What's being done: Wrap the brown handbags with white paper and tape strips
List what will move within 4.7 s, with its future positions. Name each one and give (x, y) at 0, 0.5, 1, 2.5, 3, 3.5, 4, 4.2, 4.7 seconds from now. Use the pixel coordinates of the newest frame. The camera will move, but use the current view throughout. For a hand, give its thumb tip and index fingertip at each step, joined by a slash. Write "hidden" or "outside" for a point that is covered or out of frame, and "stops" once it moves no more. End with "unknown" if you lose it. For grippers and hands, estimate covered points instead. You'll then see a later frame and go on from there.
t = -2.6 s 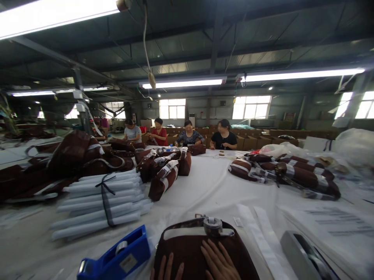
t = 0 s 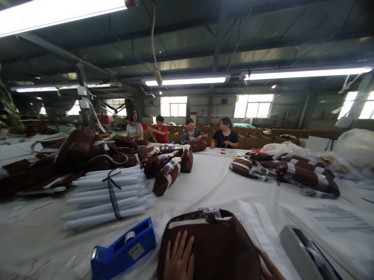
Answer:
brown leather handbag: (209, 249) (209, 253) (212, 263) (214, 268) (213, 266) (211, 262) (211, 266) (212, 268) (212, 257)
left hand: (185, 252)/(193, 236) (183, 249)/(188, 232) outside (192, 258)/(188, 237) (183, 268)/(183, 243) (192, 269)/(194, 246) outside/(211, 265) outside/(215, 279) outside

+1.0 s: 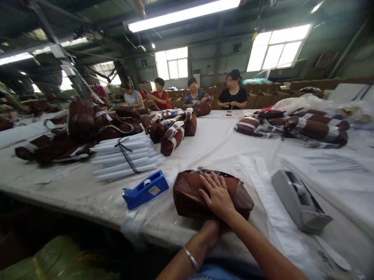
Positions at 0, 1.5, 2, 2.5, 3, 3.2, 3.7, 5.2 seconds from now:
left hand: (227, 216)/(232, 214) (197, 194)/(193, 181) (190, 199)/(188, 185) (196, 200)/(197, 187) (206, 210)/(211, 197) (211, 225)/(213, 204) (210, 224)/(214, 206) (202, 212)/(214, 203)
right hand: (202, 192)/(201, 176) (210, 195)/(205, 179) (199, 192)/(195, 179) (217, 191)/(214, 174) (232, 198)/(229, 183) (231, 215)/(226, 198) (189, 169)/(184, 167) (265, 229)/(256, 221)

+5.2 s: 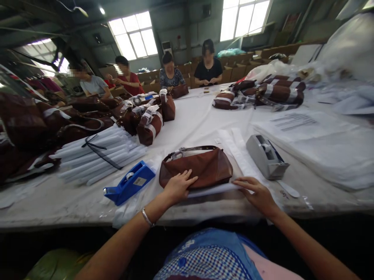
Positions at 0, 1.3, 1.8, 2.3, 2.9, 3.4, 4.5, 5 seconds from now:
brown leather handbag: (196, 169) hidden hidden (189, 168) (187, 162) (186, 159) (189, 160) (192, 167)
white paper roll: (210, 191) hidden hidden (216, 174) (204, 166) (201, 160) (200, 171) (194, 185)
white paper strip: hidden hidden hidden (245, 155) (250, 169) (243, 163) hidden (228, 184)

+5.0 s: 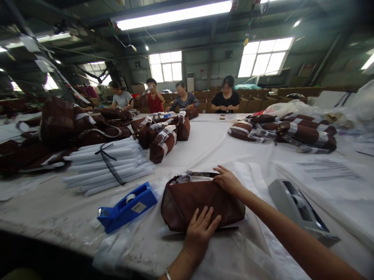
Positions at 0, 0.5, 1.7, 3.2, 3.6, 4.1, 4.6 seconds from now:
white paper roll: (202, 231) (201, 228) (202, 229) (196, 230) stops
white paper strip: (248, 245) (228, 187) (229, 188) (222, 201) stops
left hand: (212, 225)/(220, 216) (212, 225)/(220, 216) (212, 224)/(220, 216) (210, 221)/(223, 209) (214, 224)/(226, 214) (218, 229)/(227, 219) (211, 226)/(226, 219)
right hand: (218, 180)/(213, 181) (211, 176)/(210, 179) (211, 169)/(218, 166) (231, 228)/(220, 225) (215, 195)/(213, 180) (225, 211)/(217, 197) (244, 266)/(234, 253)

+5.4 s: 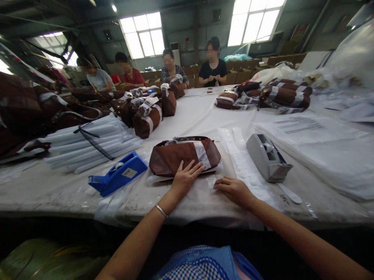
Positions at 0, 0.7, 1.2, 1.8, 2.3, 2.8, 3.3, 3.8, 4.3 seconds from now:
right hand: (217, 188)/(212, 188) (220, 185)/(210, 185) (215, 184)/(206, 185) (205, 158)/(203, 159) (201, 157)/(205, 158) (202, 155)/(206, 155) (230, 148)/(231, 143) (287, 152)/(283, 159) (289, 152)/(287, 154)

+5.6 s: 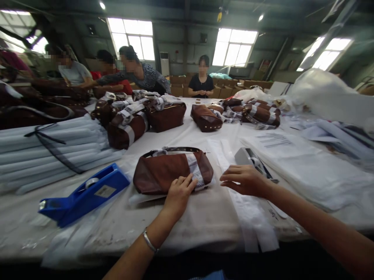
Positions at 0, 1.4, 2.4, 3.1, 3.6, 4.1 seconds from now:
brown leather handbag: (173, 173) (175, 173) (172, 170) (173, 165) (174, 161) (173, 152)
white paper roll: (165, 196) (172, 195) (179, 187) (182, 171) (182, 168) (179, 155)
white paper strip: (195, 170) (195, 173) (189, 159) (191, 151) (190, 148) (186, 137)
white paper strip: hidden hidden (244, 193) (240, 188) (211, 205) (189, 212)
left hand: (187, 188)/(197, 180) (152, 198)/(163, 185) (155, 200)/(157, 185) (151, 191)/(157, 174) (149, 191)/(155, 172) (148, 182)/(151, 167)
right hand: (224, 183)/(219, 183) (187, 169)/(183, 161) (176, 200)/(176, 187) (228, 183)/(223, 183) (201, 193)/(205, 178) (168, 182)/(163, 173)

